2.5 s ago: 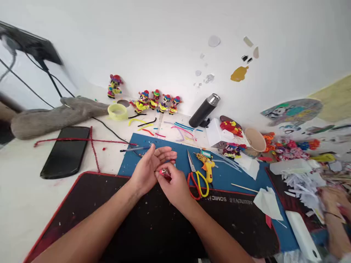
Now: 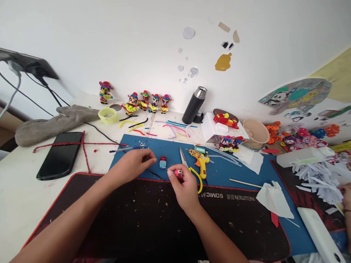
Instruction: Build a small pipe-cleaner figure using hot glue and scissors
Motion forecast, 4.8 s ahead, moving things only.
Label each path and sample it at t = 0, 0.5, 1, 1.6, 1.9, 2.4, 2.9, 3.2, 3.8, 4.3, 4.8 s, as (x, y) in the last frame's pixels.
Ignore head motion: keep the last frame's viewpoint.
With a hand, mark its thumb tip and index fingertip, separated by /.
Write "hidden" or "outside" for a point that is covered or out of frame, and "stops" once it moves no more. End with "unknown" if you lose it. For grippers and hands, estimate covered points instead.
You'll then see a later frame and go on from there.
red lighter: (179, 174) (184, 186) (182, 186) (181, 188) (182, 188) (179, 189) (178, 189) (178, 189) (178, 190) (175, 191) (174, 192)
left hand: (158, 160)/(154, 165) (161, 148)/(160, 151) (159, 147)/(158, 151) (156, 149)/(157, 151) (157, 149)/(156, 152) (159, 149)/(158, 151) (159, 148)/(158, 149) (157, 147)/(159, 149) (161, 147)/(163, 149) (163, 147)/(163, 150) (158, 149)/(157, 153)
right hand: (169, 170)/(168, 172) (175, 180)/(172, 182) (172, 183)/(170, 185) (171, 184)/(169, 186) (172, 184)/(170, 186) (171, 185)/(168, 186) (169, 187)/(167, 187) (169, 187)/(167, 188) (169, 187)/(167, 188) (168, 189)/(166, 189) (167, 191)/(164, 192)

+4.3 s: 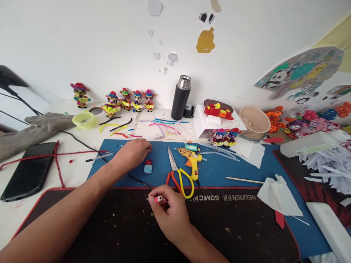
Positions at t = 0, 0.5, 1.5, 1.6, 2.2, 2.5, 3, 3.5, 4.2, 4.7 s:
red lighter: (160, 200) (158, 202) (155, 204) (155, 204) (158, 201) (159, 196) (164, 176) (155, 168) (156, 165) (159, 156)
small blue and red pipe-cleaner figure: (148, 167) (148, 167) (148, 167) (148, 167) (148, 167) (148, 167) (148, 168) (126, 176) (129, 180) (131, 180)
left hand: (149, 149)/(150, 152) (143, 152)/(144, 155) (139, 153)/(144, 153) (139, 153)/(143, 154) (130, 162)/(133, 161) (134, 168)/(137, 161) (147, 171)/(150, 163) (128, 180)/(132, 167) (131, 184)/(135, 171) (133, 185)/(136, 172)
right hand: (150, 199)/(148, 199) (149, 202)/(146, 202) (147, 204)/(144, 204) (147, 204)/(144, 204) (147, 201)/(145, 201) (146, 197)/(146, 197) (153, 179)/(154, 175) (149, 170)/(149, 166) (152, 166)/(152, 164) (155, 158)/(156, 153)

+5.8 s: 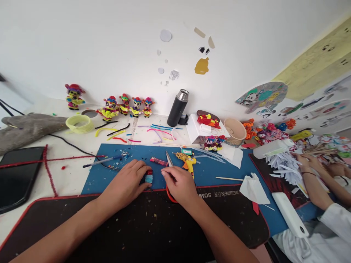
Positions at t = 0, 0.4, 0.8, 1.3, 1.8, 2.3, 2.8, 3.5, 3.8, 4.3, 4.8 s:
yellow hot glue gun: (188, 161) (188, 161) (189, 163) (196, 165) (197, 173) (187, 181) (177, 169) (179, 160) (179, 164) (176, 175) (176, 168)
red and yellow handled scissors: (172, 168) (172, 168) (172, 168) (172, 168) (180, 168) (177, 163) stops
small blue and red pipe-cleaner figure: (149, 177) (150, 176) (151, 175) (151, 175) (151, 175) (151, 175) (150, 175) (152, 171) (152, 171) (151, 170) (150, 167)
left hand: (150, 181)/(151, 171) (152, 180)/(149, 162) (155, 189)/(156, 176) (172, 204)/(177, 196) (185, 205)/(189, 187) (164, 204)/(171, 194) (152, 178)/(154, 168) (153, 175)/(153, 165) (153, 176)/(154, 163) (152, 173)/(151, 165) (151, 171)/(149, 163)
right hand: (165, 171)/(160, 172) (194, 170)/(196, 172) (188, 168)/(191, 172) (197, 166)/(196, 173) (199, 174)/(195, 176) (190, 184)/(182, 186) (177, 176)/(175, 183) (182, 167)/(172, 169) (177, 170)/(169, 174) (171, 180)/(166, 189) (170, 174)/(167, 185)

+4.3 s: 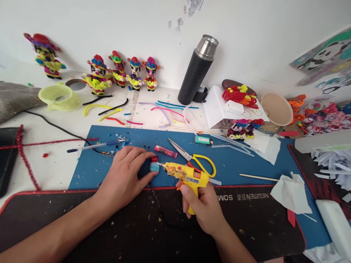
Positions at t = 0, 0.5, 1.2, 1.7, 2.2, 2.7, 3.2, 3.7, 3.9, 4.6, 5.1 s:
yellow hot glue gun: (190, 178) (189, 169) (182, 172) stops
right hand: (181, 183)/(174, 189) (180, 174)/(175, 183) (174, 179)/(182, 201) stops

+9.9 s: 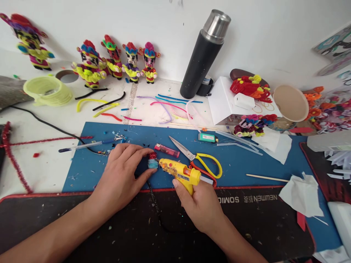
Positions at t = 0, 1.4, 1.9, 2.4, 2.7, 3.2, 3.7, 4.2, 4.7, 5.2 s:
yellow hot glue gun: (183, 174) (183, 174) (182, 174) (191, 175) (206, 166) (202, 156) (200, 160) (204, 166) stops
left hand: (155, 165)/(154, 152) (155, 165)/(153, 153) (156, 165)/(153, 153) (154, 166)/(153, 151) (154, 167)/(154, 153) (155, 166)/(153, 151) (140, 145)/(146, 144) (143, 144)/(145, 147) (154, 166)/(150, 165) (146, 164)/(146, 152)
right hand: (174, 179)/(186, 200) (174, 179)/(188, 199) (173, 178)/(187, 198) (181, 180)/(182, 195) (205, 166)/(189, 167) (204, 147)/(186, 154) (199, 157)/(205, 174) (214, 166)/(210, 178) (178, 178)/(177, 181) (153, 164)/(152, 162)

